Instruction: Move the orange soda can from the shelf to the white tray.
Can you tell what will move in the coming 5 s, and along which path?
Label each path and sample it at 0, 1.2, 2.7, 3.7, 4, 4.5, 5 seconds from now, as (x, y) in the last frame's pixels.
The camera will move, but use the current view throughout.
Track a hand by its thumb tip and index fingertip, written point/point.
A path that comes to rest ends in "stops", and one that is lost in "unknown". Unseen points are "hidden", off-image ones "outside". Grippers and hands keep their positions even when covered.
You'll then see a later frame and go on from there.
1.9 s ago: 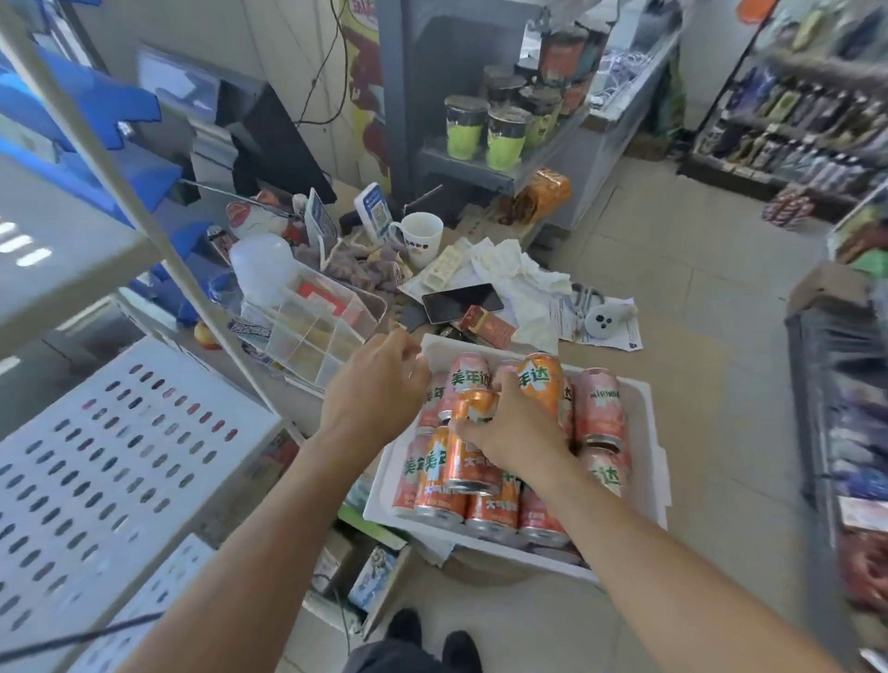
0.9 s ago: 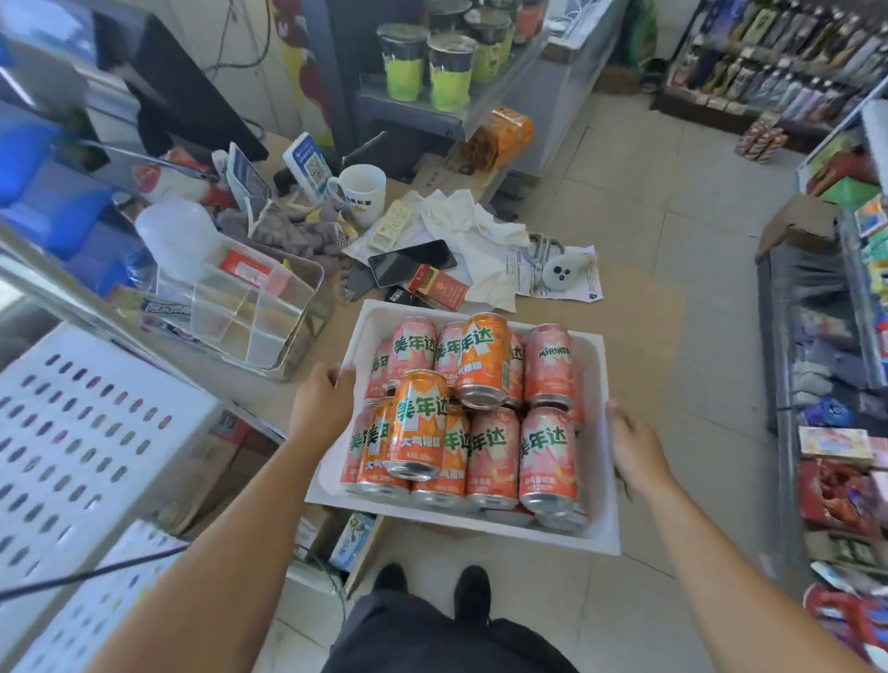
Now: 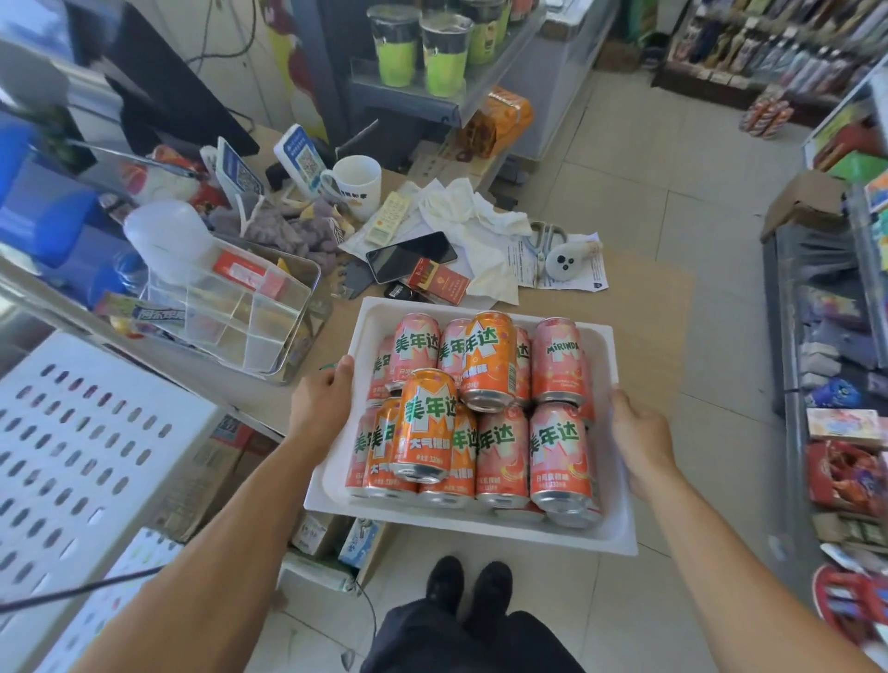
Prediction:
white plastic tray of soda cans: (475, 420) outside outside outside outside outside outside
orange Mirinda soda can: (425, 425) (830, 278) outside outside outside outside outside
orange Mirinda soda can: (488, 361) outside outside outside outside outside outside
orange Mirinda soda can: (388, 451) (798, 302) outside outside outside outside outside
orange Mirinda soda can: (454, 457) (887, 321) outside outside outside outside outside
left hand: (347, 353)/(346, 397) (775, 199)/(759, 240) outside outside outside outside outside
right hand: (616, 389)/(605, 423) outside outside outside outside outside outside

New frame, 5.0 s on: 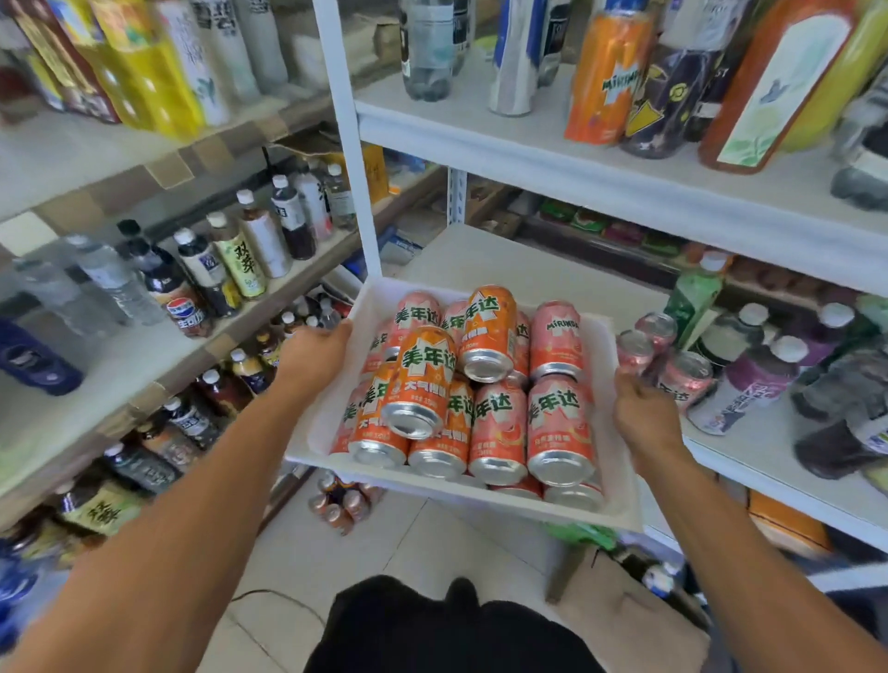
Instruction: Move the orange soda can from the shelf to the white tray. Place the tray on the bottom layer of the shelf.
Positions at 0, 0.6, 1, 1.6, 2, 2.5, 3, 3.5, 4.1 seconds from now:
white plastic tray of soda cans: (472, 397) (466, 320) (469, 312) (468, 309) (466, 305) (477, 284) (485, 275) stops
orange Mirinda soda can: (420, 382) (437, 309) (444, 303) (443, 303) (442, 302) (453, 279) (461, 268) (460, 267) (463, 261)
orange Mirinda soda can: (488, 333) (498, 287) (503, 282) (506, 279) (503, 277) (509, 259) (514, 251) stops
orange Mirinda soda can: (379, 419) (398, 317) (405, 304) (406, 304) (405, 303) (418, 281) (426, 274) (426, 272) (430, 266)
orange Mirinda soda can: (444, 429) (438, 327) (439, 313) (439, 313) (440, 312) (450, 289) (457, 281) (457, 280) (459, 274)
left hand: (345, 315)/(345, 351) (394, 248)/(385, 274) (407, 246)/(400, 270) (407, 250)/(406, 269) (388, 271)/(391, 295) (401, 254)/(403, 274) (409, 244)/(410, 268) (398, 254)/(397, 278) (403, 249)/(398, 274)
right hand: (624, 363)/(610, 388) (593, 320)/(577, 344) (585, 316)/(563, 341) (582, 315)/(567, 334) (575, 342)/(567, 366) (580, 316)/(562, 342) (585, 304)/(570, 329) (576, 332)/(562, 353) (580, 324)/(564, 341)

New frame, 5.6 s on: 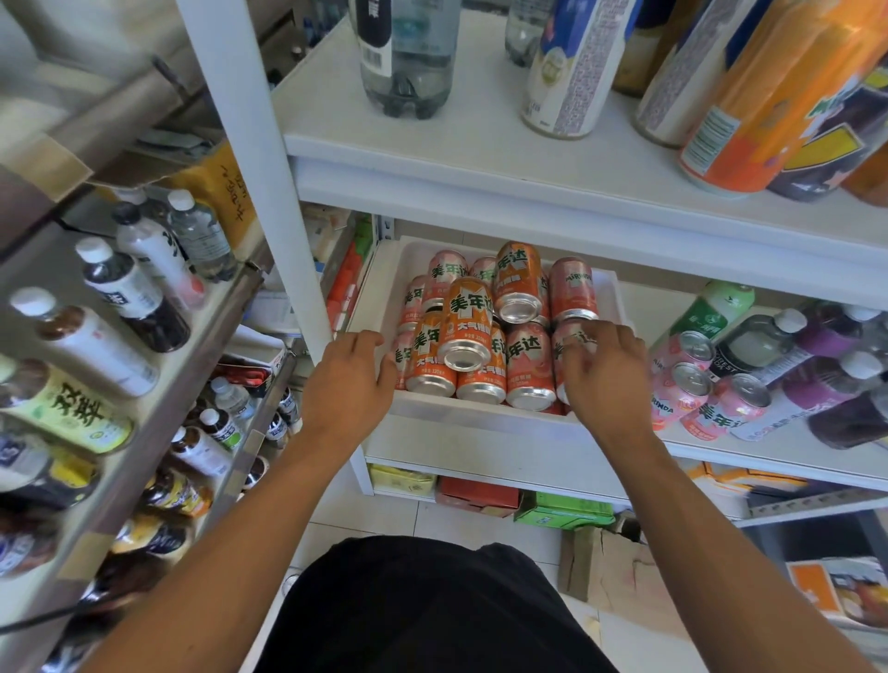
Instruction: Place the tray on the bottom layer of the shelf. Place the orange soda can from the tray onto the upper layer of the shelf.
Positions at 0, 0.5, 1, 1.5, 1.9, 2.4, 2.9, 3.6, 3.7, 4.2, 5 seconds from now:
orange Mirinda soda can: (466, 323) (463, 324) (467, 325) (53, 400) hidden hidden hidden hidden hidden hidden hidden
left hand: (386, 358)/(377, 341) (387, 367)/(372, 351) (356, 380)/(332, 365) outside unknown
right hand: (573, 334)/(584, 326) (437, 308)/(489, 274) (436, 334)/(456, 312) (6, 450)/(66, 311) unknown

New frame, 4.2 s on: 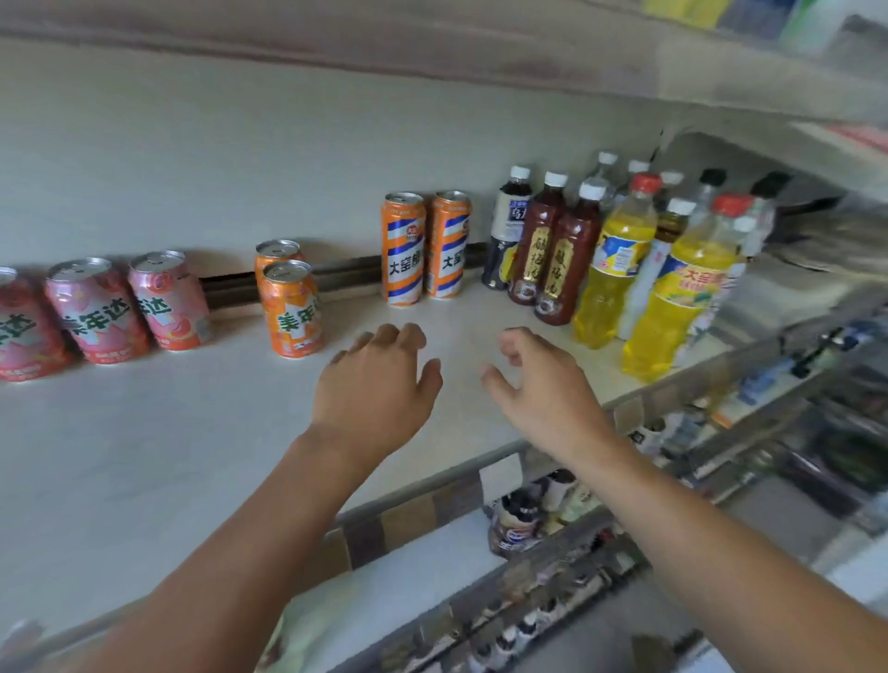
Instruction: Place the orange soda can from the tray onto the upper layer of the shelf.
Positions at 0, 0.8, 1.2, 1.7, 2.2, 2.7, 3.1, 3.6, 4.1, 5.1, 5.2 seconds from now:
orange Mirinda soda can: outside outside outside outside outside outside (777, 537) (491, 400) (333, 343) (308, 334) (309, 336)
left hand: (450, 352)/(436, 328) outside outside outside outside outside (721, 495)/(685, 469) (397, 407)/(371, 381) (258, 386)/(235, 369) (263, 359)/(246, 343) (265, 361)/(249, 345)
right hand: (496, 367)/(512, 337) outside outside outside outside outside (767, 571)/(790, 500) (472, 444)/(501, 363) (309, 377)/(343, 318) (279, 364)/(318, 307) (280, 365)/(319, 307)

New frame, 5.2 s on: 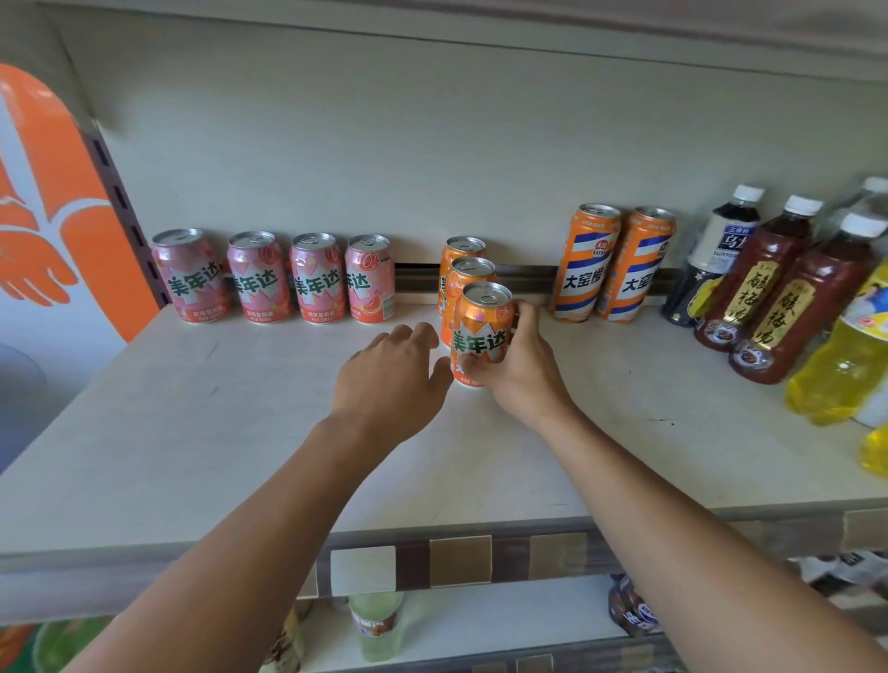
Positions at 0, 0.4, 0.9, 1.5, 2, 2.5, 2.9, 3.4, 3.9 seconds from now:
left hand: (448, 350)/(434, 331) (447, 352)/(432, 330) (449, 362)/(434, 339) (553, 375)/(538, 350) outside outside outside outside outside
right hand: (455, 356)/(499, 309) (459, 357)/(497, 318) (456, 361)/(491, 323) (593, 387)/(617, 342) outside outside outside outside outside

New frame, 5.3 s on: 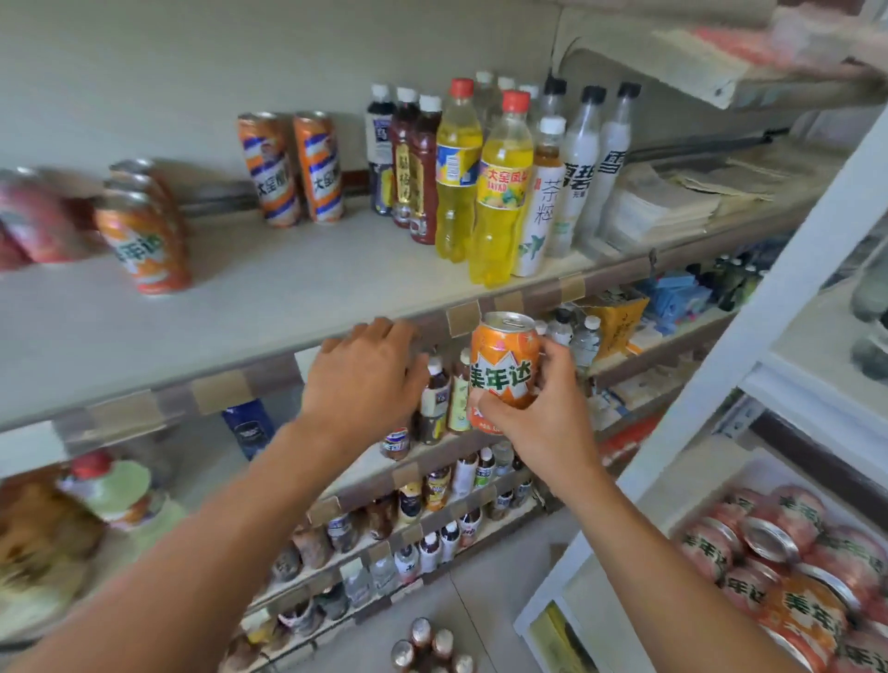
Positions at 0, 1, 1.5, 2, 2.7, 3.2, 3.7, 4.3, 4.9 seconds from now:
orange Mirinda soda can: (502, 372) (142, 273) (145, 270) (143, 268) (146, 265) (146, 265) hidden hidden hidden
orange Mirinda soda can: (801, 622) (801, 622) (801, 622) (801, 622) (801, 622) (801, 622) (794, 612) (787, 600) (767, 557)
left hand: (415, 352)/(404, 342) (73, 283)/(63, 270) (77, 266)/(67, 254) (70, 269)/(61, 258) (188, 307)/(180, 291) (469, 376)/(461, 359) (703, 504)/(690, 481) (776, 556)/(749, 537) (698, 502)/(686, 481)
right hand: (471, 396)/(521, 342) (109, 303)/(155, 245) (112, 297)/(161, 239) (107, 296)/(155, 248) (259, 305)/(267, 262) (513, 390)/(519, 367) (761, 558)/(759, 528) (757, 586)/(817, 586) (739, 554)/(781, 531)

